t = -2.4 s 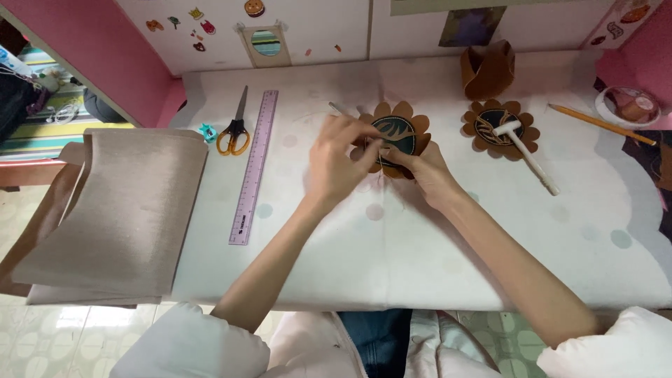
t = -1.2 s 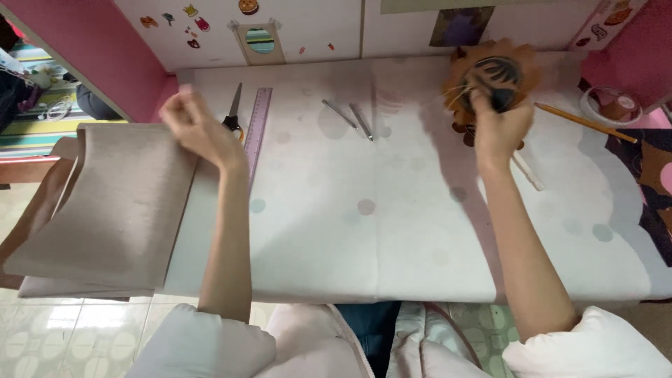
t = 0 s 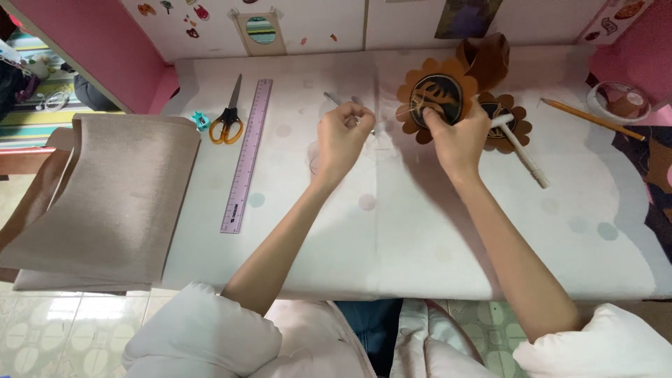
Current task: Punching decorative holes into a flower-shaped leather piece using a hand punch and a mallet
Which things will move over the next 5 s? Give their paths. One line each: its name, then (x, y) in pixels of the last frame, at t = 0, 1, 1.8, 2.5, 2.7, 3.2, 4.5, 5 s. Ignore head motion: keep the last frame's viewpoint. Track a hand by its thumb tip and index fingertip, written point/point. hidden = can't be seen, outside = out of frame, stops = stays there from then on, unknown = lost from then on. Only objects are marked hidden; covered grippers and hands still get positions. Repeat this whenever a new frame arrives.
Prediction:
brown leather flower with black patch: (437, 100) (406, 111) (389, 120) (411, 104) (402, 110) (416, 104) (401, 116) (418, 106)
sewing needle with thread: (357, 116) (372, 117) (379, 119) (385, 122) (373, 121) (393, 124) (382, 124) (356, 110)
left hand: (367, 120)/(372, 119) (381, 123)/(391, 121) (360, 126)/(368, 119) (393, 131)/(394, 124) (390, 128)/(382, 125) (390, 134)/(391, 134) (388, 128)/(383, 124) (359, 110)/(366, 112)
right hand: (428, 110)/(436, 99) (389, 121)/(393, 120) (373, 124)/(386, 132) (402, 108)/(409, 124) (397, 112)/(401, 124) (415, 110)/(423, 113) (394, 120)/(402, 137) (412, 108)/(417, 124)

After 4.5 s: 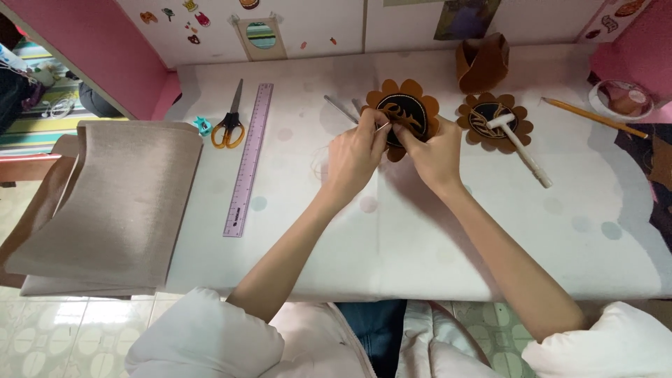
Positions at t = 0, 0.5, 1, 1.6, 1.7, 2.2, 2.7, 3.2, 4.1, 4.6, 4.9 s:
brown leather flower with black patch: (401, 118) (418, 107) (410, 111) (412, 108) (407, 111) (408, 115) (442, 94) (414, 106) (414, 106) (472, 82) (480, 82)
sewing needle with thread: (382, 126) (356, 113) (380, 118) (370, 113) (368, 112) (359, 111) (290, 99) (300, 99) (320, 98) (330, 100) (298, 84)
left hand: (388, 129)/(383, 126) (359, 112)/(366, 114) (384, 117)/(383, 116) (362, 123)/(374, 119) (375, 128)/(386, 122) (354, 114)/(359, 117) (285, 102)/(290, 101) (379, 121)/(378, 103) (315, 105)/(321, 106) (321, 97)/(338, 94) (285, 81)/(310, 80)
right hand: (395, 122)/(403, 139) (413, 109)/(418, 125) (405, 114)/(410, 130) (395, 115)/(404, 105) (392, 116)/(400, 108) (392, 122)/(395, 125) (426, 115)/(424, 118) (405, 116)/(405, 122) (400, 113)/(398, 114) (460, 85)/(454, 97) (479, 89)/(495, 102)

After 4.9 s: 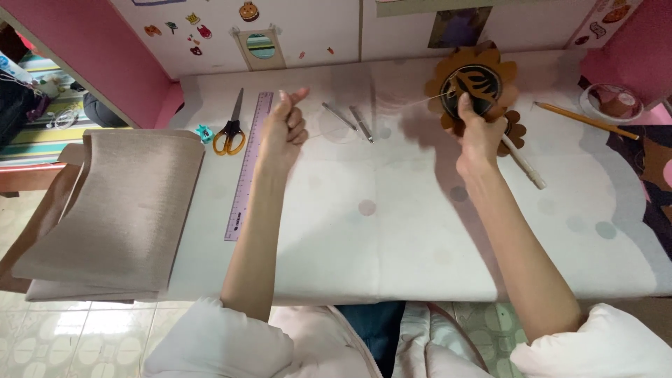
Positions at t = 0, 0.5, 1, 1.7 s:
brown leather flower with black patch: (471, 89) (468, 89) (406, 116) (401, 121)
sewing needle with thread: (294, 93) (247, 93) (282, 101) (328, 112)
left hand: (281, 90)/(306, 89) (253, 92)/(262, 92) (382, 134)/(390, 126) (333, 118)/(340, 121)
right hand: (470, 95)/(486, 108) (458, 93)/(462, 105) (396, 125)/(399, 125) (394, 132)/(391, 127)

